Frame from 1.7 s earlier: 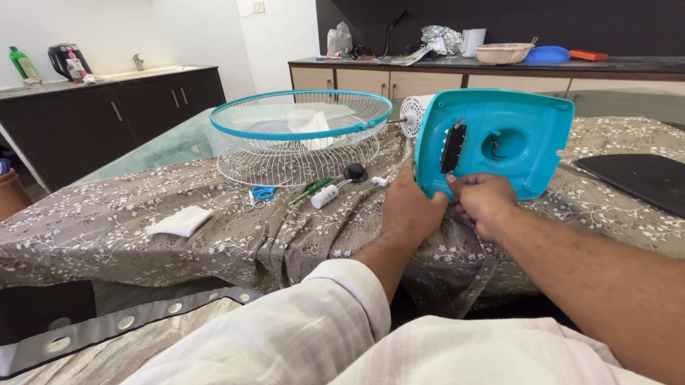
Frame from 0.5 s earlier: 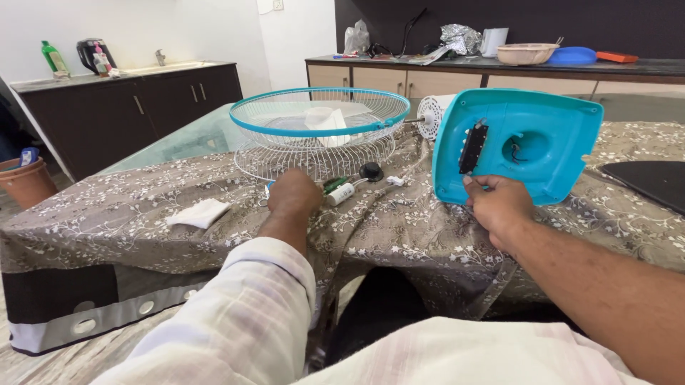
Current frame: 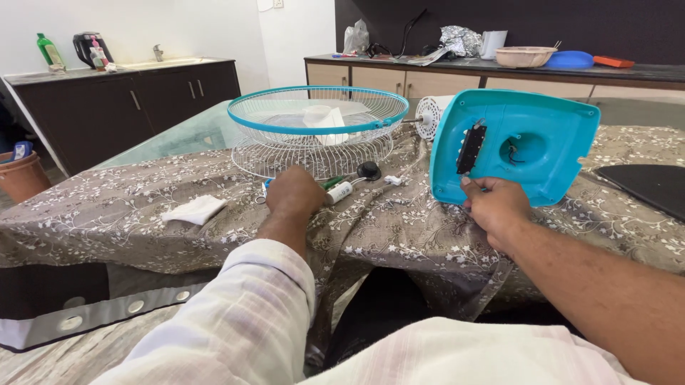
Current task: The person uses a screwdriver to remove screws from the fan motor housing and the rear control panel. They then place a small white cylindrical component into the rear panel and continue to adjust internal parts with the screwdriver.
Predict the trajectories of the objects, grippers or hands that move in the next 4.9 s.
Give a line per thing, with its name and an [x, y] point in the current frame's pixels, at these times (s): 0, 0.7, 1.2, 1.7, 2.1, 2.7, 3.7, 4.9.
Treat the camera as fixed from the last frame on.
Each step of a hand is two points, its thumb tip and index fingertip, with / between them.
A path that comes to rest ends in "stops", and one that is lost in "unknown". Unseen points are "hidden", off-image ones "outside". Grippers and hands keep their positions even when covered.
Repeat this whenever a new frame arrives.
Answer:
green-handled screwdriver: [330, 185] [450, 203] [481, 226] stops
left hand: [328, 198]/[304, 192] [426, 199]/[432, 190] [458, 202]/[454, 193] [462, 185]/[429, 166] [461, 181]/[433, 165] [462, 180]/[431, 168] [461, 179]/[431, 165] [471, 187]/[450, 146]
right hand: [463, 182]/[465, 191] [460, 180]/[459, 193] [464, 180]/[464, 191] [465, 179]/[467, 192] [467, 180]/[469, 192] [466, 179]/[470, 192] [468, 182]/[464, 182] [489, 177]/[492, 160]

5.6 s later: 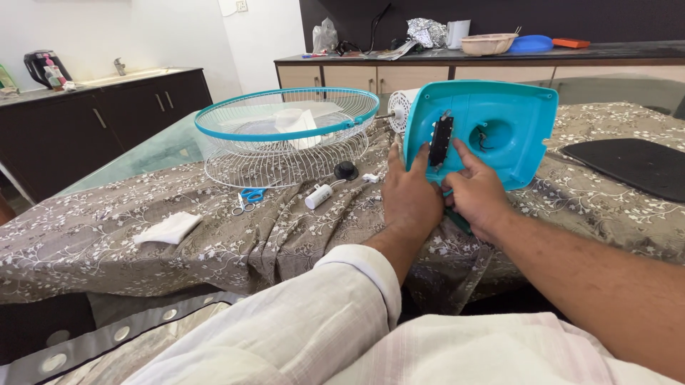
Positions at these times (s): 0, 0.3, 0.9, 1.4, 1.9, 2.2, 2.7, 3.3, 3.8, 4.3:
green-handled screwdriver: [456, 219] [456, 219] [456, 219] [456, 219] [456, 219] [456, 219] [456, 219] [456, 219] [481, 209] [463, 178]
left hand: [438, 188]/[424, 144] [432, 179]/[397, 128] [428, 181]/[379, 147] [428, 180]/[384, 147] [429, 175]/[391, 150] [429, 174]/[403, 153] stops
right hand: [446, 182]/[456, 141] [439, 174]/[439, 171] [441, 175]/[438, 170] [438, 176]/[437, 172] [437, 173]/[440, 172] [440, 173]/[436, 172] [440, 172]/[435, 174] [447, 176]/[444, 173] [458, 205]/[468, 201] [468, 185]/[473, 192]

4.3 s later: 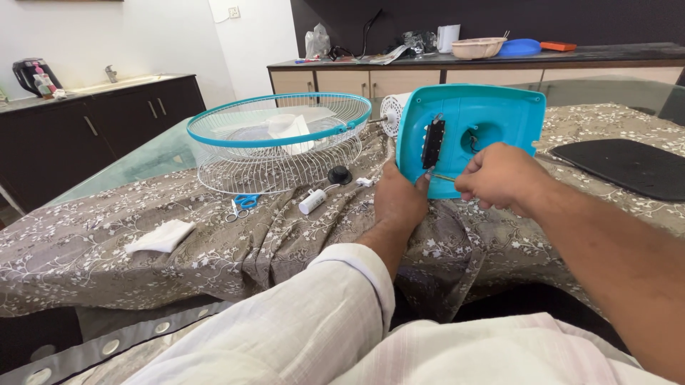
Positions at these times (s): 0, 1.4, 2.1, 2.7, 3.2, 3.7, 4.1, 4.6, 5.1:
green-handled screwdriver: [456, 182] [446, 195] stops
right hand: [461, 189]/[466, 195] [446, 193]/[444, 198] [449, 188]/[446, 201] [445, 185]/[445, 200] [445, 191]/[438, 197] [447, 189]/[447, 195] [447, 186]/[448, 195] [444, 188]/[433, 195] [454, 188]/[440, 199]

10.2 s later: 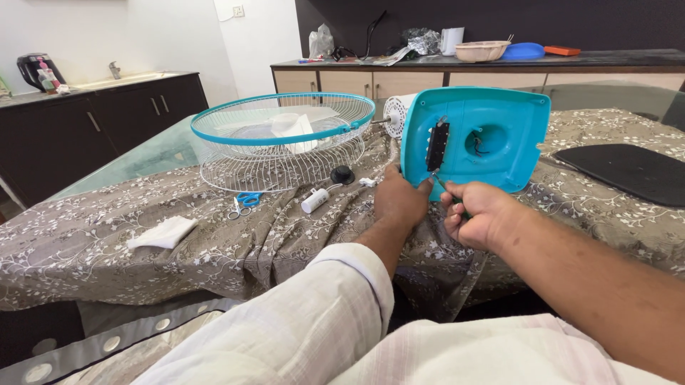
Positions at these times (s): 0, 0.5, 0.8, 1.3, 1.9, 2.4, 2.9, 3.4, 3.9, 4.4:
green-handled screwdriver: [448, 191] [448, 193] [447, 190] [449, 191] [450, 193] [454, 192] [483, 196] [480, 200] [483, 202] [476, 200]
left hand: [431, 181]/[397, 170] [432, 183]/[398, 170] [432, 182]/[399, 169] [431, 182]/[398, 171] [431, 182]/[397, 171] [429, 183]/[397, 171] [401, 162]/[377, 152] [358, 212]/[355, 201] [357, 205]/[353, 204] [394, 166]/[383, 168]
right hand: [451, 185]/[449, 189] [446, 186]/[448, 192] [456, 187]/[443, 195] [452, 189]/[444, 191] [450, 187]/[447, 190] [448, 181]/[438, 185] [479, 205]/[483, 193] [478, 207]/[484, 195] [481, 211]/[487, 199] [479, 195]/[485, 186]

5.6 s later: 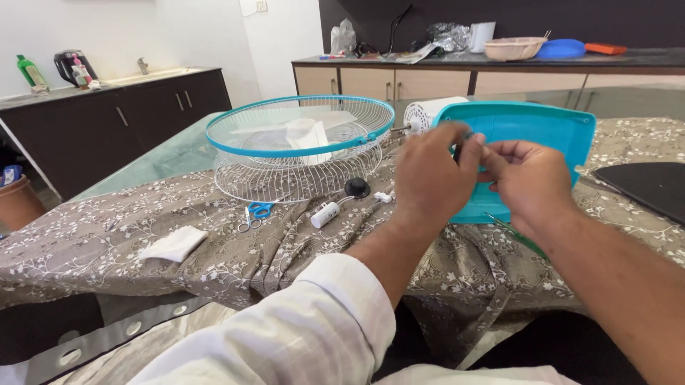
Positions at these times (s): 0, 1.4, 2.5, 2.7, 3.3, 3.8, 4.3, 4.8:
green-handled screwdriver: [518, 235] [518, 235] [518, 235] [518, 235] [526, 247] [530, 215] [513, 173] [514, 171]
left hand: [480, 141]/[467, 134] [467, 162]/[432, 114] [465, 164]/[427, 114] [463, 171]/[421, 119] [478, 167]/[460, 102] [473, 145]/[460, 99] [467, 140]/[463, 96] [463, 143]/[457, 101]
right hand: [479, 150]/[479, 154] [461, 144]/[464, 146] [460, 147]/[469, 146] [473, 146]/[481, 144] [525, 266]/[537, 249] [522, 219]/[530, 225] [496, 175]/[501, 157] [500, 173]/[502, 154]

